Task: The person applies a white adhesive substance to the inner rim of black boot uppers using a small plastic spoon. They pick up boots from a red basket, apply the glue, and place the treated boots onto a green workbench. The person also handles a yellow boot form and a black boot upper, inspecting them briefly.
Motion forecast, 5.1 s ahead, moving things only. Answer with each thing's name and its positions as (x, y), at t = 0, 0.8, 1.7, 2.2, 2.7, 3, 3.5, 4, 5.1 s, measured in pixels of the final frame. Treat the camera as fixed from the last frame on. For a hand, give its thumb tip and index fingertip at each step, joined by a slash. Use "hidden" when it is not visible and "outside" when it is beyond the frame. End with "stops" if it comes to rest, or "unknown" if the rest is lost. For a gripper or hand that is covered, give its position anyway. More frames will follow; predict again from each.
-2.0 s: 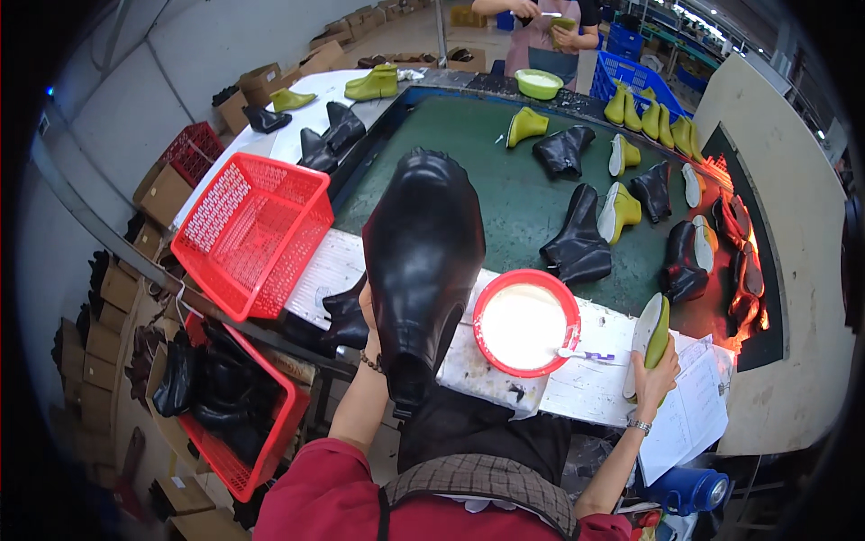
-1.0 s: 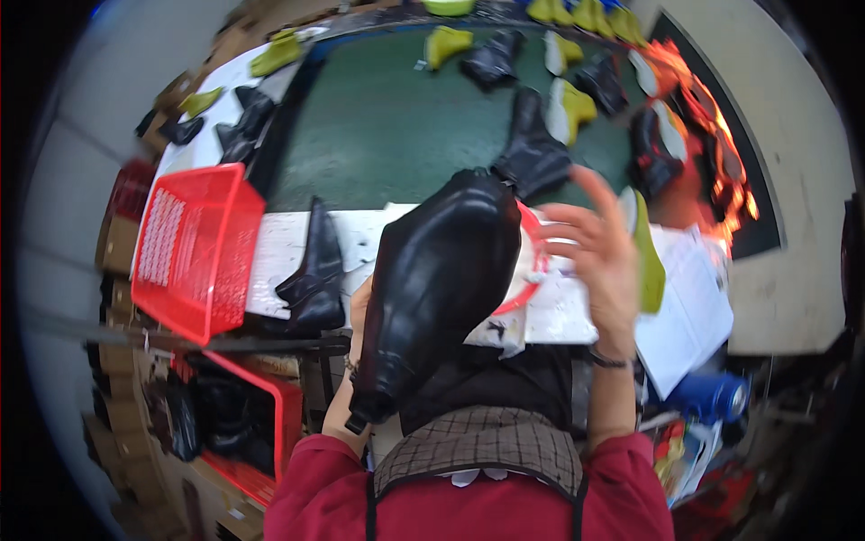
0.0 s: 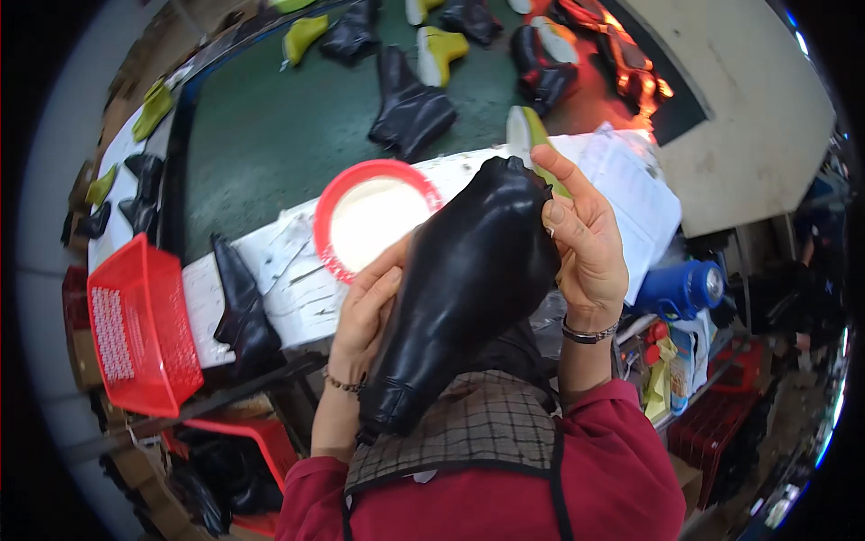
black boot upper: (466, 284) (558, 279) (539, 296) (532, 286) (539, 282) (546, 262) (543, 233) (587, 235) (779, 353)
left hand: (399, 265)/(417, 231) (531, 189)/(549, 188) (525, 207)/(534, 193) (505, 198)/(522, 191) (513, 189)/(532, 181) (515, 177)/(533, 169) (485, 138)/(511, 126) (492, 112)/(527, 93) (475, 309)/(479, 296)
right hand: (545, 210)/(533, 150) (576, 242)/(589, 192) (534, 246)/(531, 212) (532, 240)/(528, 198) (562, 217)/(557, 179) (622, 219)/(615, 208) (634, 235)/(623, 224) (580, 343)/(634, 243) (768, 381)/(765, 369)

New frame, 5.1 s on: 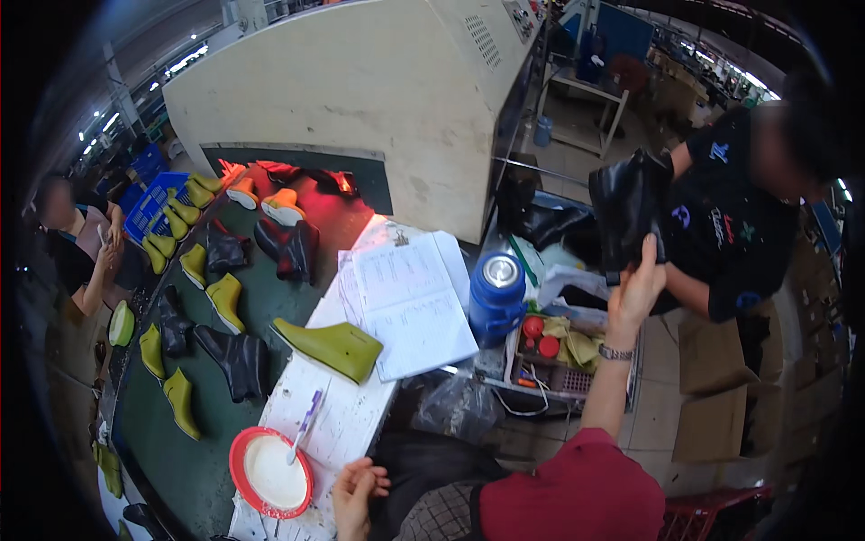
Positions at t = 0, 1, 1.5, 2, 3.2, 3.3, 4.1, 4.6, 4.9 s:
yellow boot form: (331, 346) (331, 346) (328, 338) (149, 365) (177, 477) (176, 474) (166, 467) (145, 434) (145, 434)
white insole: hidden hidden (320, 351) (151, 360) (192, 480) (192, 479) (194, 470) (146, 427) (147, 423)
left hand: (369, 472)/(368, 461) (370, 478)/(371, 467) (357, 518)/(352, 506) outside/(295, 538) (309, 531)/(300, 527) (308, 532)/(301, 528) (308, 533)/(303, 528) (305, 535)/(298, 531) (312, 532)/(305, 528)
right hand: (649, 238)/(636, 234) (614, 210)/(604, 202) (324, 355)/(314, 317) (155, 369)/(146, 347) (193, 448)/(168, 436) (192, 444)/(180, 429) (204, 463)/(173, 456) (151, 431)/(137, 410) (156, 431)/(147, 420)

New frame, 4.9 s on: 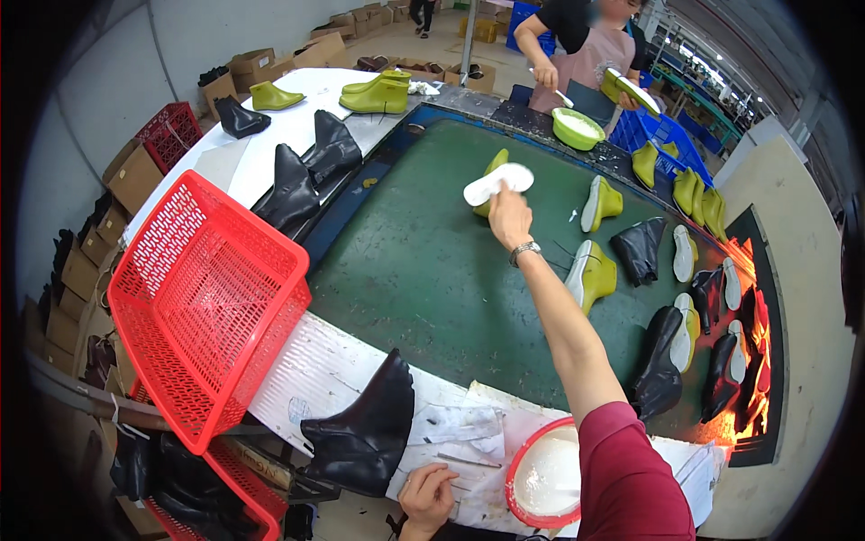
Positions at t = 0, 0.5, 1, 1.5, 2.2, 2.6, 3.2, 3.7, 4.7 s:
white insole: (497, 183) (524, 217) stops
black boot upper: (368, 433) (368, 433) (368, 433) (371, 418) (491, 534) outside (513, 501) (401, 427) (540, 501)
small plastic glue spoon: (610, 486) (610, 486) (610, 486) (610, 486) (596, 467) (601, 484) (610, 464) (588, 470) (620, 451)
left hand: (444, 476)/(453, 474) (439, 461)/(452, 462) (370, 489)/(346, 422) (376, 417)/(349, 351) (483, 523)/(480, 502) (522, 536)/(522, 518) (505, 486)/(498, 451) (384, 489)/(366, 412) (478, 536)/(504, 509)
right hand: (491, 197)/(499, 180) (485, 174)/(443, 145) (684, 481)/(674, 493) (626, 482)/(635, 468) (609, 476)/(613, 468) (620, 487)/(624, 481) (618, 479)/(624, 467) (603, 475)/(606, 469) (627, 466)/(638, 454)

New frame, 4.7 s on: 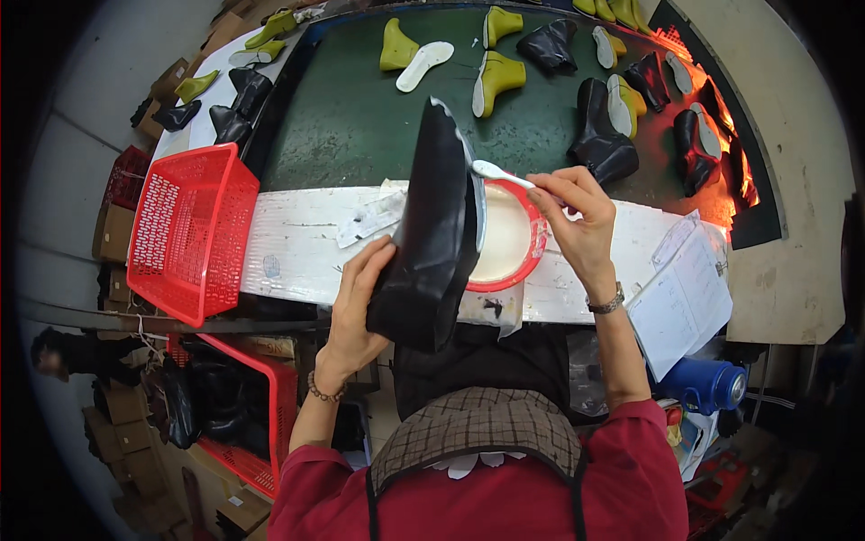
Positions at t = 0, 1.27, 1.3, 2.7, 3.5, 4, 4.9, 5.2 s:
black boot upper: (432, 237) (401, 253) (396, 250) (407, 211) (464, 118) stops
small plastic glue spoon: (511, 177) (481, 203) (479, 197) (563, 181) (592, 192) (578, 188) stops
stack of black boot uppers: (180, 403) (180, 403) (180, 403) (180, 403) (180, 403) (175, 412) (223, 417) (225, 405)
left hand: (408, 307)/(389, 244) (331, 310)/(349, 272) (330, 312)/(350, 274) (360, 283)/(378, 237) (398, 180)/(393, 153) (190, 407)/(198, 430) (215, 434)/(200, 439) (193, 417)/(199, 447)
right hand: (532, 195)/(536, 178) (521, 211)/(520, 195) (515, 207)/(515, 190) (567, 205)/(565, 196) (596, 207)/(590, 210) (585, 200)/(581, 212) (587, 200)/(585, 217) (593, 200)/(587, 210)

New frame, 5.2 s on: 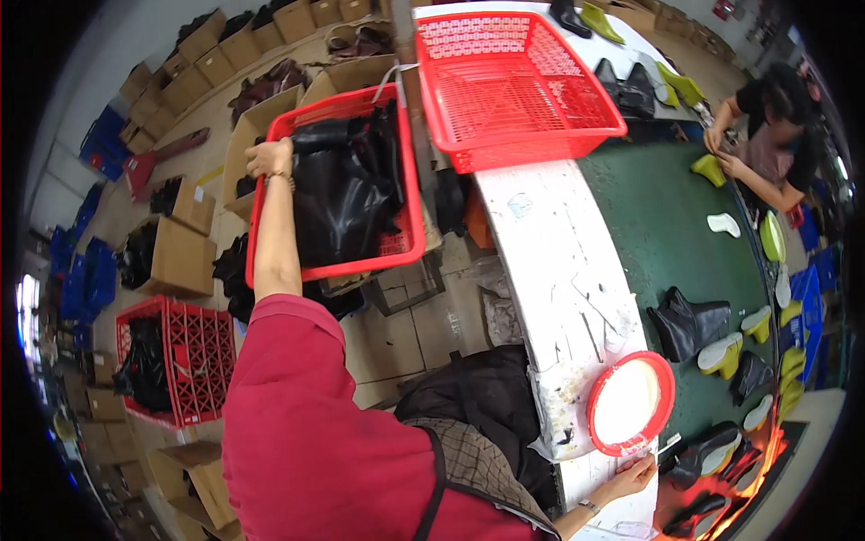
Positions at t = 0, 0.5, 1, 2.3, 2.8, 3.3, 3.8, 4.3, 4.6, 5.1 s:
small plastic glue spoon: (664, 448) (654, 442) (667, 436) (650, 407) (648, 395) (633, 436) (643, 436) (667, 418) (675, 421) (647, 428)
black boot upper: hidden (278, 62) (592, 261) (605, 369) (591, 379) (595, 286) (613, 296) (628, 382) (634, 377) (651, 370)
left hand: (282, 139)/(249, 155) (228, 87)/(224, 72) (606, 217)/(612, 209) (607, 357)/(621, 342) (592, 369)/(610, 353) (542, 320)/(597, 256) (538, 303)/(603, 288) (543, 363)/(614, 371) (545, 358)/(620, 370) (570, 362)/(637, 362)
right hand: (654, 457)/(644, 456) (641, 452)/(636, 452) (655, 455)/(656, 451) (648, 427)/(658, 421) (653, 412)/(661, 404) (634, 454)/(636, 454) (633, 457)/(642, 452) (661, 436)/(668, 432) (669, 440)/(676, 437) (644, 448)/(648, 444)

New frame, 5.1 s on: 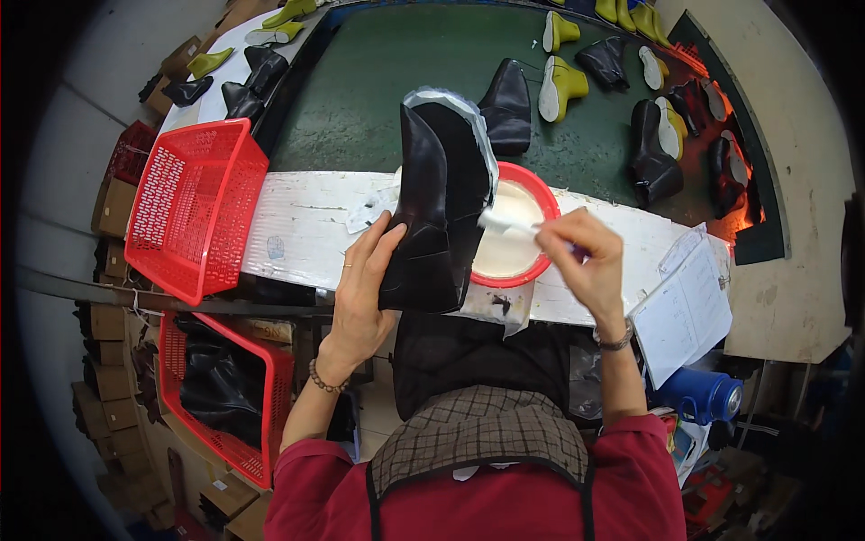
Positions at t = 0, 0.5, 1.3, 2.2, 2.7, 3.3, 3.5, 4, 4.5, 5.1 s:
small plastic glue spoon: (516, 226) (521, 217) (519, 234) (558, 224) (573, 239) stops
black boot upper: (438, 203) (448, 195) (397, 177) (322, 194) (303, 197) (304, 197) (305, 198) (309, 209) (307, 201) (295, 195)
black boot upper: hidden hidden (421, 15) (421, 15) (421, 15) (421, 15) (421, 15) (428, 22) (446, 27) (475, 56)
left hand: (388, 289)/(402, 228) (396, 277)/(405, 212) (355, 256)/(356, 200) (311, 247)/(290, 214) (309, 257)/(293, 218) (309, 259)/(294, 218) (311, 259)/(295, 221) (315, 263)/(297, 232) (312, 258)/(297, 223) (319, 235)/(267, 198)
right hand: (541, 238)/(542, 229) (538, 230)/(543, 214) (541, 242)/(540, 239) (568, 223)/(570, 229) (618, 215)/(603, 220) (601, 167)/(598, 167) (495, 98)/(493, 86) (423, 59)/(424, 27) (487, 24)/(479, 15) (574, 44)/(539, 13)

